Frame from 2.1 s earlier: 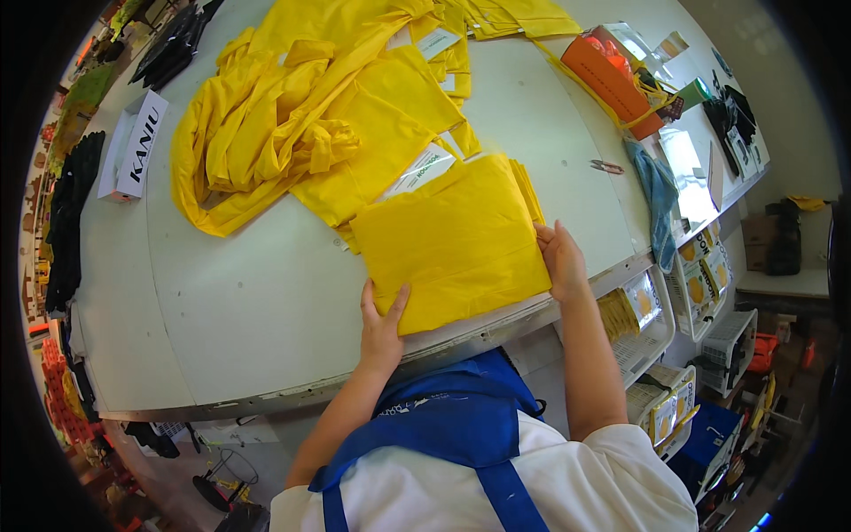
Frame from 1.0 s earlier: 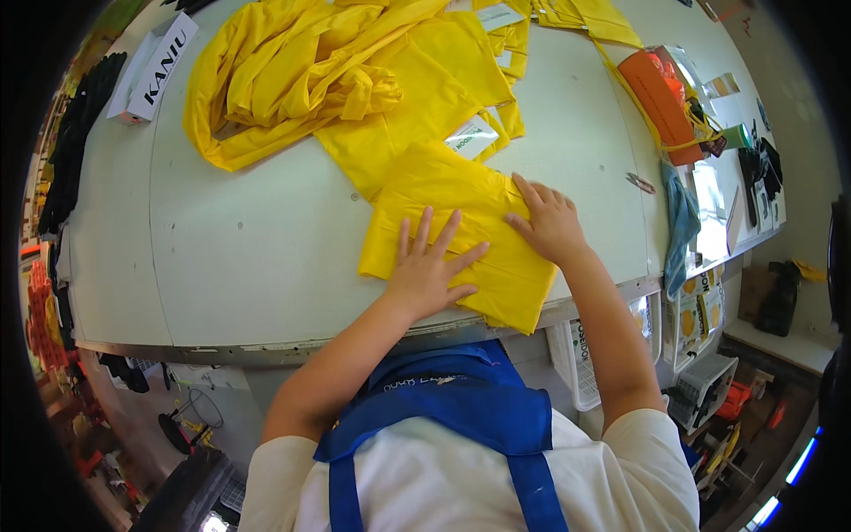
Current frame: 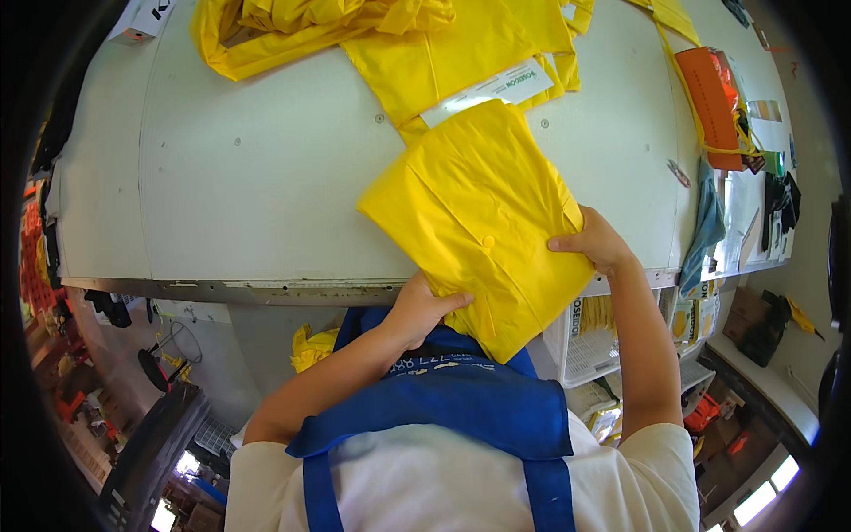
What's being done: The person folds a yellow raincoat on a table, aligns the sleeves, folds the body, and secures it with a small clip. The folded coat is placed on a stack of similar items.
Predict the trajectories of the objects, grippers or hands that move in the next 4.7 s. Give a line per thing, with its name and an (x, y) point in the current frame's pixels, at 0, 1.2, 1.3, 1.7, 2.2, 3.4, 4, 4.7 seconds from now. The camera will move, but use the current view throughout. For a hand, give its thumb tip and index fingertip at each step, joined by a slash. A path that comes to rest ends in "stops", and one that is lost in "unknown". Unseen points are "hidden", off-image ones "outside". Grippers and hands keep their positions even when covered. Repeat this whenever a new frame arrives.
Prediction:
folded yellow raincoat: (479, 226) (569, 184) (576, 167) (520, 183) (474, 247) (504, 263) (494, 282) (527, 279)
yellow zippered pouch with label: (459, 60) (452, 52) (447, 73) (403, 161) (430, 133) (394, 173) (392, 176) (532, 163)
left hand: (470, 295)/(465, 268) (450, 161)/(451, 120) (448, 177)/(451, 133) (409, 232)/(408, 202) (390, 195)/(397, 164) (433, 281)/(452, 253) (461, 251)/(474, 229) (462, 280)/(451, 238)
right hand: (549, 249)/(544, 215) (577, 243)/(603, 201) (585, 230)/(610, 188) (544, 249)/(561, 191) (550, 292)/(532, 236) (514, 282)/(531, 231) (492, 293)/(521, 223) (552, 259)/(566, 224)

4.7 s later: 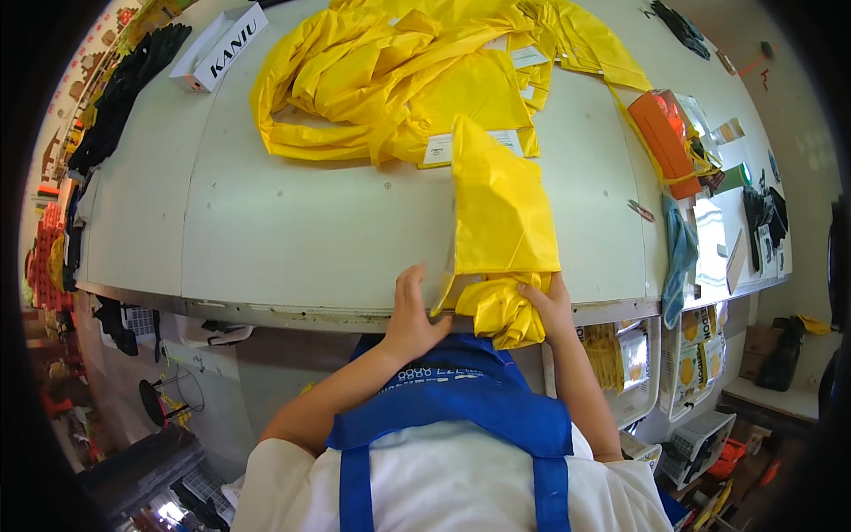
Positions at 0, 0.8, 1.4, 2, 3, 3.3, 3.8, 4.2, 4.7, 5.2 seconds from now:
folded yellow raincoat: (505, 306) (492, 298) (475, 325) (477, 325) (465, 310) (461, 260) (495, 261) (525, 261) (532, 270) (531, 273)
yellow zippered pouch with label: (501, 213) (489, 219) (466, 230) (468, 235) (494, 224) (520, 300) (538, 313) (556, 303) (565, 306) (562, 312)
left hand: (449, 304)/(437, 264) (446, 295)/(475, 282) (466, 313)/(469, 282) (466, 323)/(454, 274) (434, 311)/(417, 284) (445, 226)/(442, 222) (484, 264)/(470, 252) (512, 275)/(504, 260) (509, 267)/(512, 258) (526, 246)/(527, 245)
right hand: (523, 285)/(535, 260) (528, 262)/(532, 245) (449, 293)/(444, 269) unknown

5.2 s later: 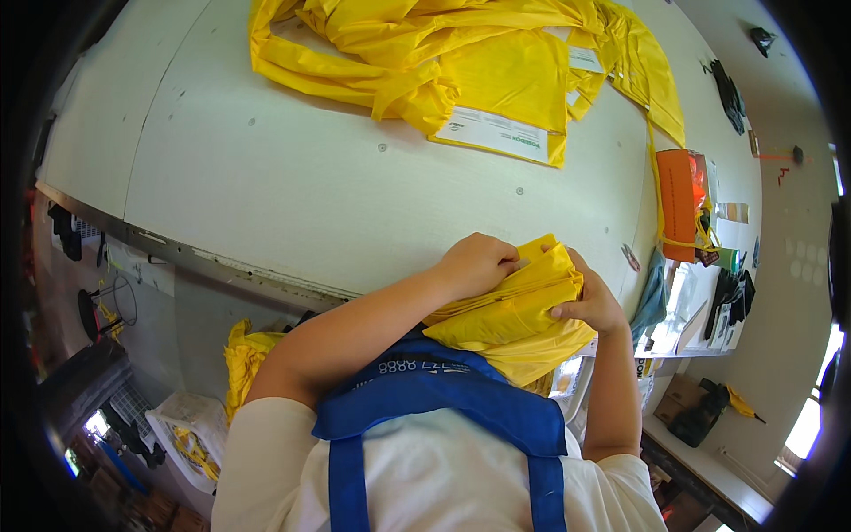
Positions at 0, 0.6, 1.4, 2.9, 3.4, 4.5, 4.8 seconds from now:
folded yellow raincoat: (512, 299) (505, 299) (476, 308) hidden hidden hidden hidden
yellow zippered pouch with label: (532, 351) (537, 350) (527, 333) (531, 280) (523, 281) stops
left hand: (515, 269)/(515, 265) (493, 281)/(494, 280) (498, 239)/(497, 230) (453, 288)/(446, 277) (457, 262)/(453, 255) (473, 275)/(469, 260) (473, 271)/(470, 258)
right hand: (550, 316)/(546, 254) (544, 300)/(540, 259) (516, 264)/(514, 246) (466, 291)/(470, 263) (454, 302)/(477, 254) (459, 328)/(459, 315) (448, 324)/(449, 319)

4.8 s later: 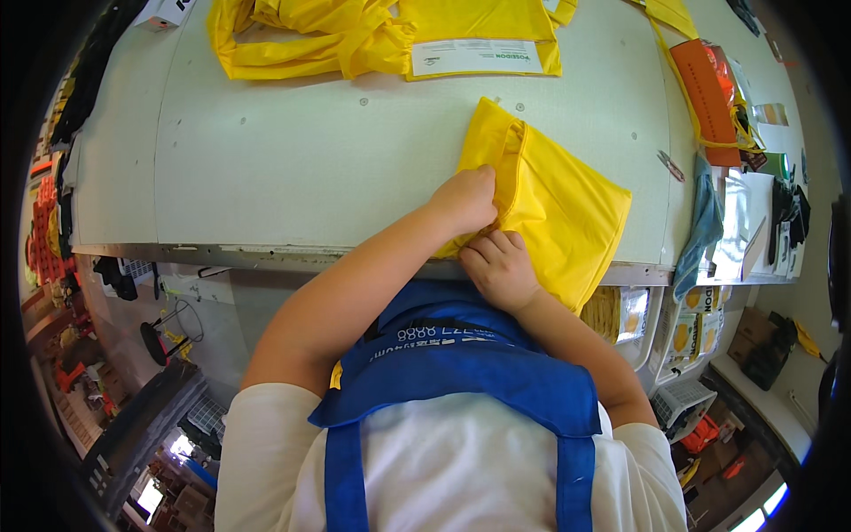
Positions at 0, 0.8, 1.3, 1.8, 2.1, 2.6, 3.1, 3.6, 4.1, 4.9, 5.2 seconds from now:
yellow zippered pouch with label: (545, 206) (531, 196) (507, 220) (512, 225) (521, 238) (623, 351) (665, 387) hidden hidden hidden hidden
yellow raincoat: (299, 33) (299, 33) (299, 33) (299, 33) (299, 33) (299, 33) (299, 33) (299, 33) outside (187, 10) (187, 71)
left hand: (490, 203)/(484, 190) (472, 248)/(462, 244) (451, 284)/(437, 283) (463, 199)/(452, 178) (481, 213)/(473, 177) (608, 368)/(631, 313) (542, 353)/(559, 328) (459, 118)/(468, 75) (369, 87)/(368, 84) (130, 55)/(125, 47) (97, 164)/(83, 167)
right hand: (470, 264)/(470, 258) (491, 186)/(502, 182) (485, 163)/(495, 159) (491, 215)/(503, 195) (517, 205)/(559, 171) (589, 360)/(645, 331) (661, 431)/(665, 420) (687, 351)/(683, 351) (618, 171)/(626, 149) outside outside

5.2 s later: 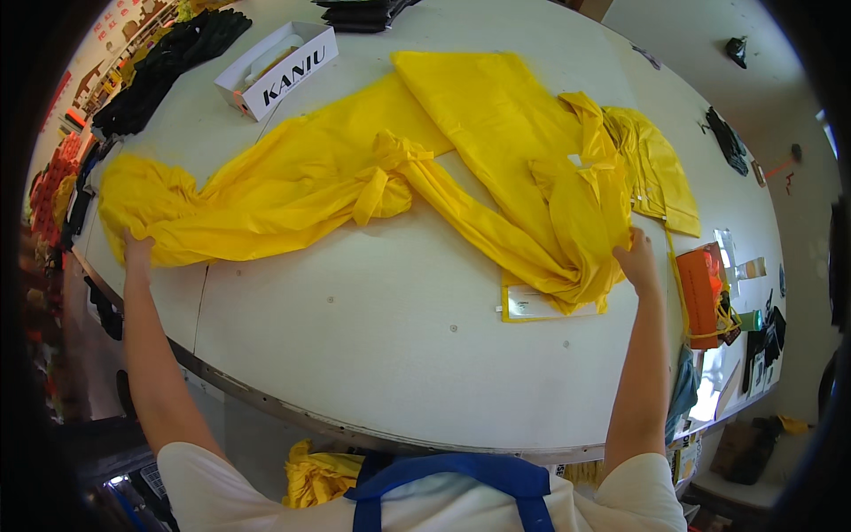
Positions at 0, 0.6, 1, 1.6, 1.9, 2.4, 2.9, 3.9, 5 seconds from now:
yellow raincoat: (266, 189) (184, 266) stops
yellow raincoat: (519, 166) (568, 211) (555, 238) (485, 325) (487, 337) (494, 370) (442, 381) (442, 278) (489, 311)
left hand: (148, 230)/(130, 218) (435, 197)/(409, 177) (488, 177)/(480, 176) (326, 392)/(315, 369) (294, 311)/(291, 301) (156, 289)/(150, 268) (260, 281)/(236, 272) (254, 172)/(233, 137) (195, 298)/(176, 282)
right hand: (611, 241)/(629, 216) (685, 347)/(688, 325) (608, 409)/(624, 396) (672, 400)/(664, 384) (664, 418)/(656, 397) (712, 399)/(710, 392) (629, 277)/(641, 283) (688, 204)/(695, 185) (627, 477)/(628, 460)

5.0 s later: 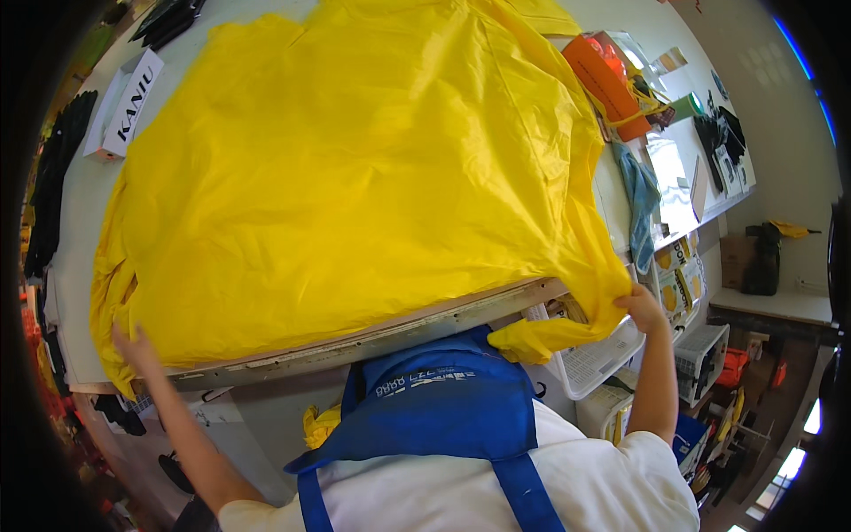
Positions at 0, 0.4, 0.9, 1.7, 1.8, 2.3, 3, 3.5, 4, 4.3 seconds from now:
yellow raincoat: (366, 186) (417, 177) (450, 178) (437, 176) (415, 174) (411, 167) (329, 187) (324, 206) (437, 147) (439, 139)
left hand: (133, 323)/(115, 320) (402, 316)/(404, 279) (490, 308)/(498, 275) (535, 291)/(542, 272) (515, 304)/(521, 282) (377, 294)/(373, 285) (381, 258)/(352, 236) (387, 272)/(387, 239) (367, 275)/(364, 238) (446, 248)/(437, 221)
right hand: (616, 304)/(609, 285) (608, 249)/(616, 244) (622, 244)/(625, 240) (528, 284)/(518, 252) (575, 242)/(563, 211) (583, 170)/(588, 165) (440, 189)/(425, 190) (478, 195)/(444, 196) (550, 172)/(561, 156) (592, 139)/(595, 137)

